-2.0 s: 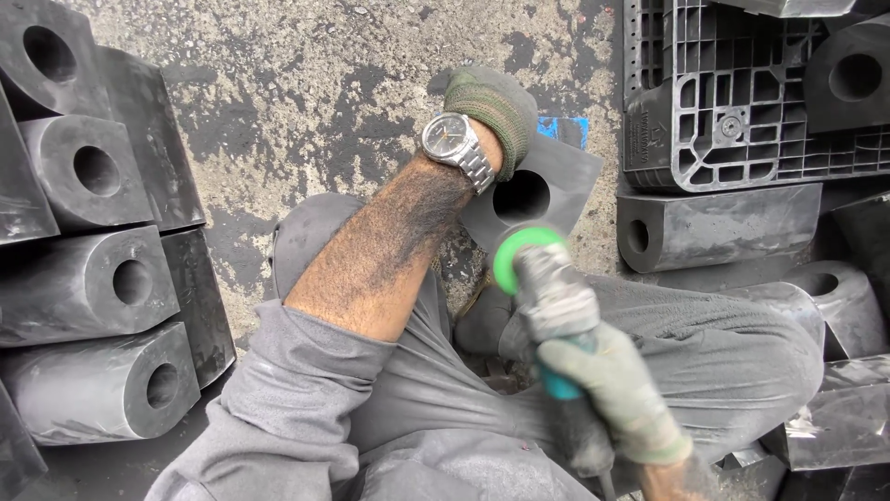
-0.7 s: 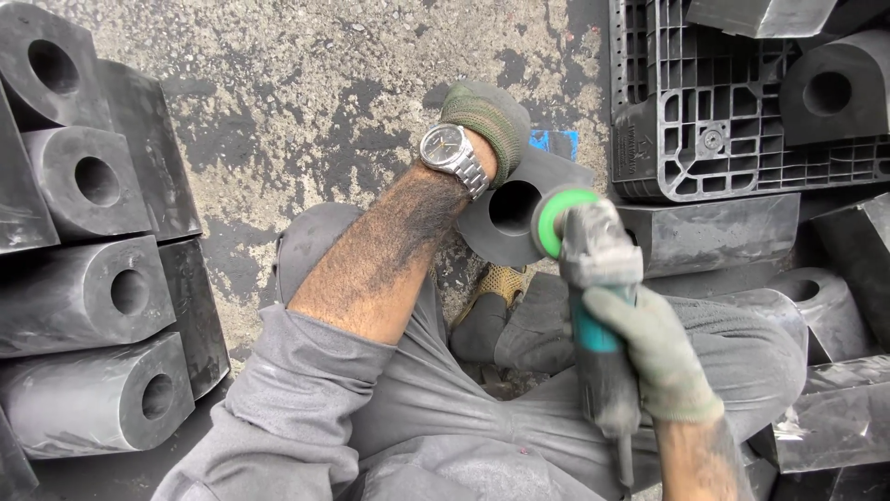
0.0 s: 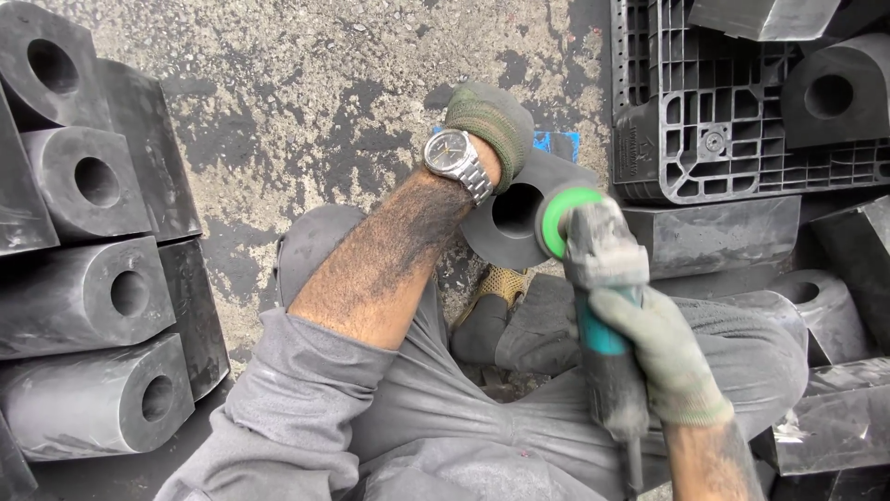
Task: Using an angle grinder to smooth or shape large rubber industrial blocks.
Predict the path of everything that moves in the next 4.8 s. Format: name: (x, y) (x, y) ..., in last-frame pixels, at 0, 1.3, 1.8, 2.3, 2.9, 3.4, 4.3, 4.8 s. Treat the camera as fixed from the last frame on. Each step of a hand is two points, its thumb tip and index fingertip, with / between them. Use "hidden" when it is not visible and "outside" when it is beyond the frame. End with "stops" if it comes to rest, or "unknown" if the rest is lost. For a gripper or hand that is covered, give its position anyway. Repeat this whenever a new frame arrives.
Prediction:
teal angle grinder with green disc: (605, 306) (689, 257) (690, 299) (690, 322) (664, 316) (578, 265) (393, 198) (408, 191)
black D-shaped rubber block with bore: (523, 209) (526, 206) (535, 195) (524, 199) (431, 115) (491, 154) (486, 120) (486, 120)
left hand: (514, 142)/(506, 135) (510, 144)/(495, 131) (537, 191)/(517, 188) (520, 225)/(499, 163) (355, 51)/(335, 81) (409, 145)/(406, 155) (403, 250)/(398, 271) (414, 234)/(414, 250)
right hand: (598, 300)/(582, 297) (707, 250)/(659, 250) (734, 280)/(676, 264) (727, 305)/(674, 290) (679, 299)/(646, 291) (578, 251)/(564, 254) (366, 175)/(378, 179) (387, 167)/(390, 173)

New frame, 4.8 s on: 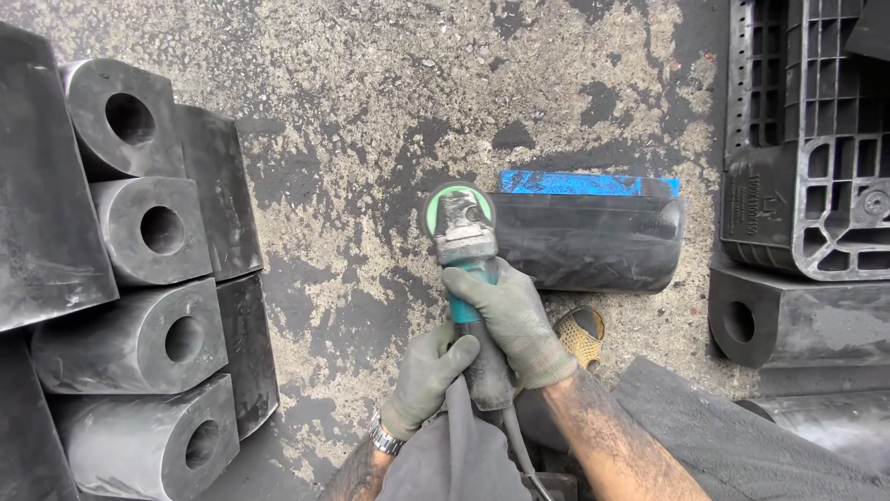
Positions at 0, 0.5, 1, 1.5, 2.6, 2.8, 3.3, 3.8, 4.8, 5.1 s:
teal angle grinder with green disc: (470, 289) (604, 291) (527, 301) (578, 307) (657, 306) (746, 317) outside (841, 483) (832, 488) outside
black D-shaped rubber block with bore: (570, 242) (570, 242) (567, 248) (562, 250) (552, 246) (563, 247) (571, 246) (529, 285) (547, 282) (694, 336)
left hand: (473, 340)/(472, 343) (585, 341)/(556, 345) (475, 243)/(469, 243) (476, 243)/(467, 238) (471, 239)/(464, 232) (481, 240)/(458, 234) (654, 264)/(655, 252) (544, 338)/(538, 290) (588, 290)/(526, 269) (644, 346)/(642, 336)
right hand: (448, 274)/(452, 270) (595, 268)/(583, 266) (513, 285)/(512, 282) (566, 287)/(558, 282) (657, 280)/(639, 277) (769, 287)/(732, 279) outside (889, 475)/(814, 432) outside/(812, 432) outside/(864, 463)

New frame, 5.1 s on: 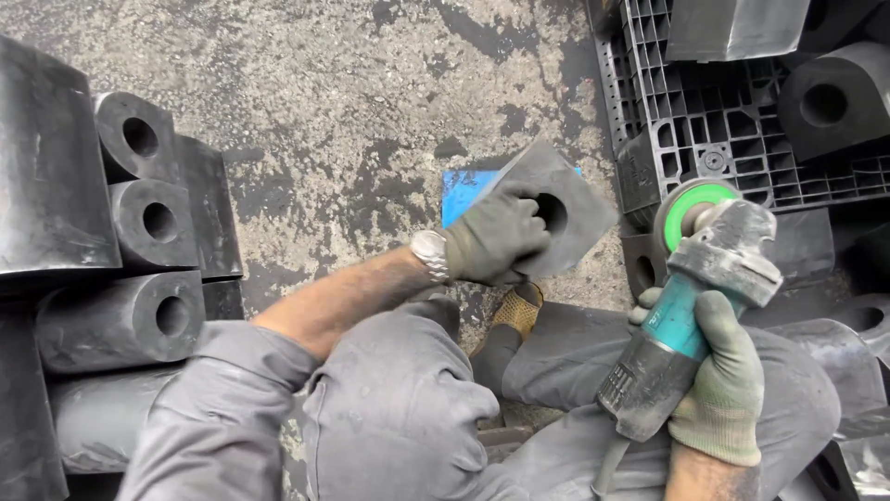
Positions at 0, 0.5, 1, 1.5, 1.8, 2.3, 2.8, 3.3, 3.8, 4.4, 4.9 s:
teal angle grinder with green disc: (684, 313) (668, 318) (593, 351) (541, 369) (520, 367) (575, 353) (566, 357) (541, 353) (518, 343) (549, 321) (534, 334)
black D-shaped rubber block with bore: (540, 216) (501, 196) (495, 206) (507, 209) stops
left hand: (525, 247)/(520, 238) (467, 192)/(492, 190) (493, 171)/(488, 137) (505, 183)/(482, 158) (506, 188)/(491, 158) (501, 192)/(486, 158) (500, 189)/(485, 157) (498, 185)/(478, 163) (500, 184)/(485, 163) (501, 183)/(487, 164) (497, 174)/(488, 167)
right hand: (713, 300)/(672, 286) (705, 309)/(659, 293) (602, 335)/(578, 323) (532, 366)/(524, 364) (506, 371)/(502, 364) (564, 347)/(556, 342) (550, 357)/(540, 350) (524, 354)/(518, 350) (507, 345)/(502, 344) (531, 318)/(522, 319) (516, 329)/(511, 324)

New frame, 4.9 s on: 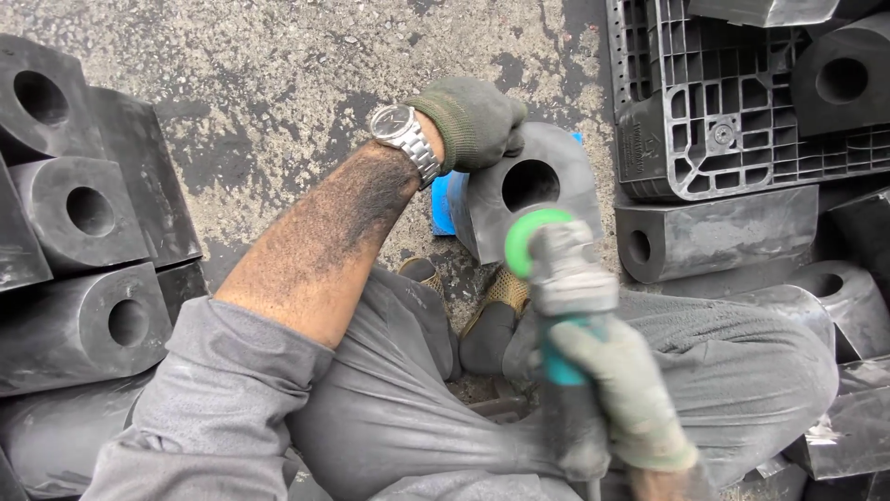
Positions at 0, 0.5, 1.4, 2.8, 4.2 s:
teal angle grinder with green disc: (570, 338) (541, 355) (553, 354) (581, 334) (580, 364)
left hand: (519, 141)/(504, 129) (513, 139)/(504, 129) (512, 135)/(503, 125) (510, 136)/(502, 124) (505, 172)/(511, 139)
right hand: (553, 336)/(539, 323) (528, 360)/(517, 346) (546, 362)/(541, 346) (571, 326)/(560, 315) (574, 363)/(561, 345)

